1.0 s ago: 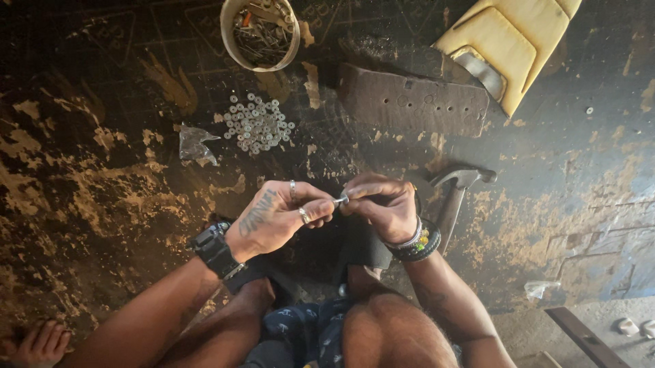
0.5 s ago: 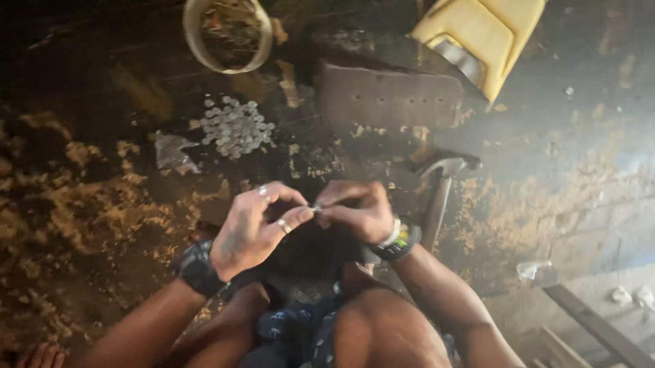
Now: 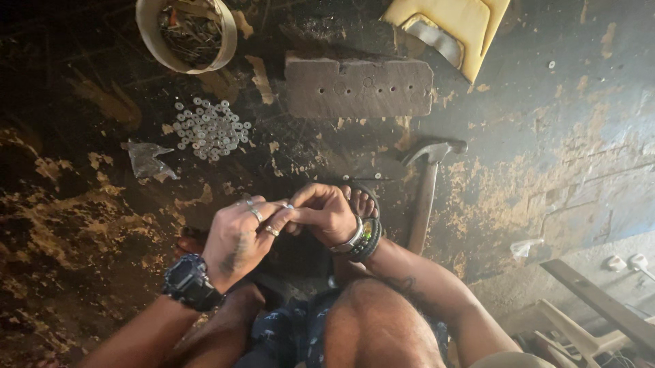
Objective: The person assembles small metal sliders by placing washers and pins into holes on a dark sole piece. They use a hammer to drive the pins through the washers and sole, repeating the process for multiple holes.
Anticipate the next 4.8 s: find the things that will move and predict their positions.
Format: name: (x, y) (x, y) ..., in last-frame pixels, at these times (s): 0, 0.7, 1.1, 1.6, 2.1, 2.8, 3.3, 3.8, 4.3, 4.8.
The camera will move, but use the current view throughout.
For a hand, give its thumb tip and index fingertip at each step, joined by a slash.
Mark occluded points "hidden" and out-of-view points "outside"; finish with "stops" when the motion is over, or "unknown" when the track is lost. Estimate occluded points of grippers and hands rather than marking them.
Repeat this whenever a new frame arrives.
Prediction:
small metal pin with washer: (288, 206) (245, 197) (271, 195) hidden hidden hidden hidden hidden hidden hidden
handful of small metal washers: hidden hidden hidden hidden hidden hidden hidden hidden (224, 128) (334, 78)
thin metal nail: (361, 179) (361, 179) hidden hidden hidden hidden hidden (346, 104) (433, 103) hidden
left hand: (290, 212)/(285, 205) (249, 206)/(261, 186) (257, 196)/(278, 176) (255, 193)/(263, 173) (261, 199)/(262, 179) (183, 164)/(178, 151) (212, 142)/(216, 133) (246, 128)/(245, 119) (223, 141)/(232, 139) (316, 83)/(324, 72)
right hand: (293, 210)/(292, 204) (390, 164)/(388, 152) (389, 185)/(382, 177) (391, 176)/(391, 172) (352, 179)/(346, 177) (366, 183)/(354, 176) (367, 174)/(360, 167) (374, 107)/(377, 98) (446, 113)/(452, 99) (433, 150)/(436, 142)

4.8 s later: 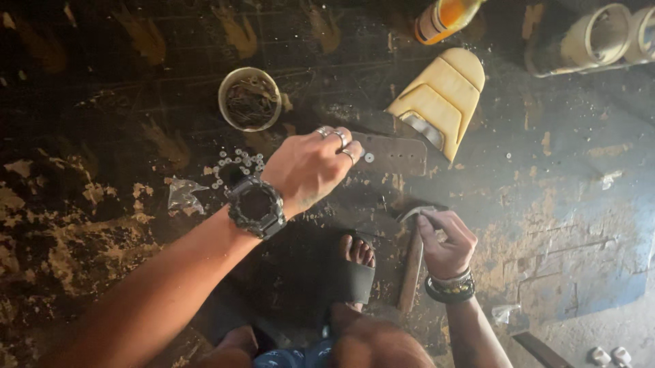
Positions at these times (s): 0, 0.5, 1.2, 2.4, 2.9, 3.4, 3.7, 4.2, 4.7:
claw hammer with wooden handle: (414, 252) (414, 252) (414, 252) hidden hidden hidden (417, 238) (420, 227) (421, 229)
handful of small metal washers: (357, 153) (354, 152) hidden hidden hidden hidden hidden (401, 151) (401, 151)
left hand: (344, 155)/(351, 149) (334, 153)/(354, 141) (379, 165)/(384, 159) (435, 155)/(447, 142) unknown
right hand: (423, 216)/(425, 210) (422, 215)/(425, 208) (419, 221)/(422, 216) (406, 197)/(409, 188) unknown

